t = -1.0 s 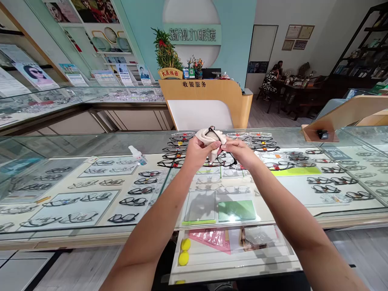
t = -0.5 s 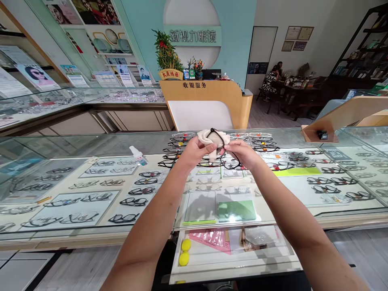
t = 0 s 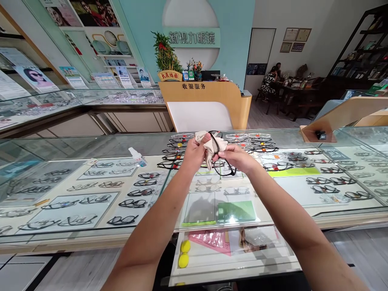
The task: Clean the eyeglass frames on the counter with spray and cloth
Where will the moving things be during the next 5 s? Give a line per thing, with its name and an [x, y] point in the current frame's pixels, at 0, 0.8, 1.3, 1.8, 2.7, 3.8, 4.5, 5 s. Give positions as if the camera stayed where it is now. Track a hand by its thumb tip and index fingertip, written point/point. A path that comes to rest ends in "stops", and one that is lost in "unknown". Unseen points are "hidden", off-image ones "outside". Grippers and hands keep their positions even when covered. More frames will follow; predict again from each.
black-framed eyeglasses: [219, 155] [224, 151] [219, 153] [230, 141] [234, 125] [224, 149] [208, 90] [204, 84]
cream cleaning cloth: [211, 145] [212, 144] [210, 145] [204, 138] [207, 142] hidden [165, 104] [156, 100]
left hand: [211, 134]/[209, 147] [217, 141]/[213, 145] [207, 130]/[206, 145] [202, 128]/[201, 130] [211, 139]/[205, 140] [223, 152]/[209, 132] [207, 104]/[165, 77] [196, 102]/[166, 74]
right hand: [218, 153]/[215, 159] [225, 147]/[222, 154] [219, 151]/[215, 157] [234, 137]/[230, 145] [232, 132]/[228, 138] [231, 139]/[229, 149] [227, 113]/[248, 77] [226, 102]/[240, 71]

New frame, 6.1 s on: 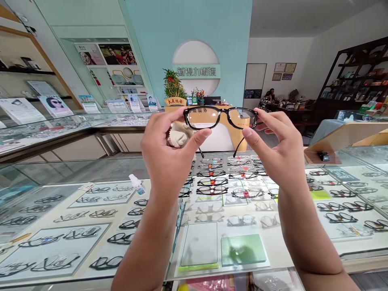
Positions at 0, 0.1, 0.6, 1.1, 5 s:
black-framed eyeglasses: [221, 117] [221, 118] [219, 119] [217, 121] [213, 116]
cream cleaning cloth: [179, 134] [180, 135] [184, 137] [186, 136] [180, 135]
left hand: [210, 127]/[190, 111] [211, 128]/[192, 110] [216, 128]/[191, 108] [216, 135]/[191, 103] [211, 126]/[182, 108]
right hand: [245, 132]/[248, 108] [244, 131]/[247, 108] [242, 131]/[241, 116] [237, 135]/[236, 123] [186, 212]/[219, 225]

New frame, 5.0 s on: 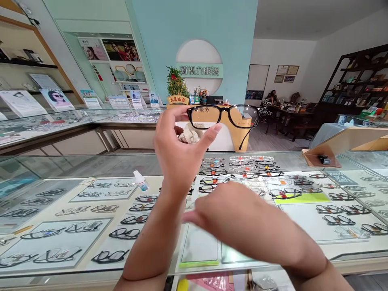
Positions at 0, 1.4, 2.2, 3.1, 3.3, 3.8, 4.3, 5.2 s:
black-framed eyeglasses: [222, 116] [227, 122] [233, 122] [238, 124] [238, 124] [241, 114] [232, 115] [237, 160]
cream cleaning cloth: [190, 134] [198, 138] [204, 140] [207, 142] [209, 140] [216, 146] [225, 154] [203, 176]
left hand: [220, 127]/[193, 108] [230, 134]/[197, 105] [230, 136]/[196, 109] [235, 136]/[200, 108] [236, 137]/[202, 108] [215, 116]/[214, 121] [224, 123]/[241, 136] [228, 167]/[211, 171]
right hand: [194, 208]/[225, 222] [257, 127]/[250, 123] [278, 115]/[265, 111] [278, 114]/[260, 111] [275, 113]/[260, 111] [264, 121]/[252, 116] [240, 136]/[236, 136] [242, 166]/[247, 166]

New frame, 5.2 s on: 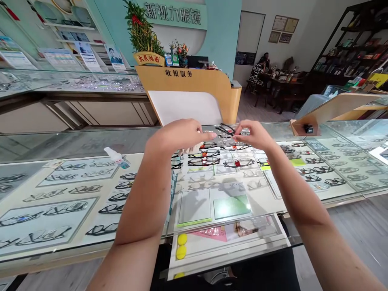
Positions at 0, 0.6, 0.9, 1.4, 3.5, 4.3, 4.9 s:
black-framed eyeglasses: [227, 131] [231, 149] [231, 152] [231, 153] stops
cream cleaning cloth: [189, 149] [199, 154] [201, 161] [214, 158] [219, 141] [219, 138] [209, 133]
gray translucent eyeglasses with red tag: hidden hidden hidden hidden [233, 124] [240, 129] [234, 127]
left hand: [217, 138]/[199, 144] [221, 149]/[203, 150] [211, 162]/[206, 155] [220, 171]/[210, 159] [236, 128]/[231, 130] [229, 126]/[224, 130] [207, 104]/[222, 113]
right hand: [232, 137]/[237, 137] [241, 151]/[241, 151] [240, 153]/[239, 154] [240, 154]/[238, 155] [240, 128]/[236, 130] [244, 127]/[242, 130] [246, 127]/[242, 132]

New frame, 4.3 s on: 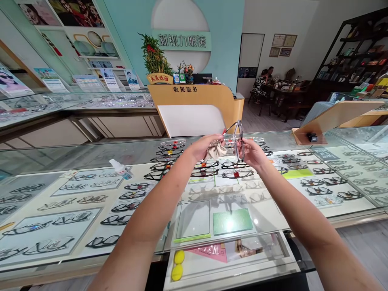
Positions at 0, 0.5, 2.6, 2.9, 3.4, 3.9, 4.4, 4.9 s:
cream cleaning cloth: [216, 149] [206, 144] hidden hidden [197, 174] hidden hidden hidden
small white spray bottle: [121, 169] [121, 169] hidden [172, 142] [197, 158] [198, 160] [201, 161] [203, 162]
gray translucent eyeglasses with red tag: [237, 140] [230, 138] [235, 139] [229, 139] [227, 148] [221, 154] [217, 159] [222, 153]
left hand: [225, 137]/[221, 141] [203, 117]/[218, 125] unknown
right hand: [240, 138]/[239, 141] [241, 137]/[239, 143] [239, 141]/[236, 140] [232, 142]/[231, 139] [226, 149]/[230, 150] [220, 157]/[224, 159] [216, 162]/[220, 162] [221, 154]/[225, 156]

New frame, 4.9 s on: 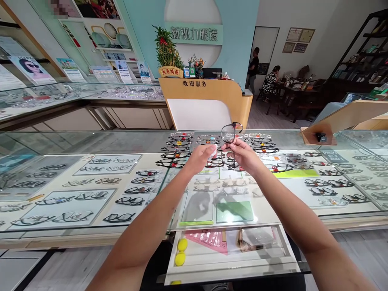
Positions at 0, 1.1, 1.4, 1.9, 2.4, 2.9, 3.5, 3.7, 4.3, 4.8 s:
cream cleaning cloth: hidden hidden hidden hidden [174, 134] [212, 151] [216, 151] [216, 150] [222, 151] [221, 152]
small white spray bottle: [212, 150] [149, 147] [138, 147] stops
gray translucent eyeglasses with red tag: [230, 144] [235, 140] [235, 140] [235, 140] [237, 139] [233, 141] [233, 141] [230, 145] [236, 139] [236, 140]
right hand: [230, 145]/[232, 147] [237, 139]/[239, 142] [238, 139]/[238, 141] [237, 139]/[239, 141] [238, 138]/[239, 141] [236, 141]/[233, 141] [236, 141]/[233, 141] [233, 144]/[231, 145] [238, 138]/[237, 141] [237, 138]/[240, 142]

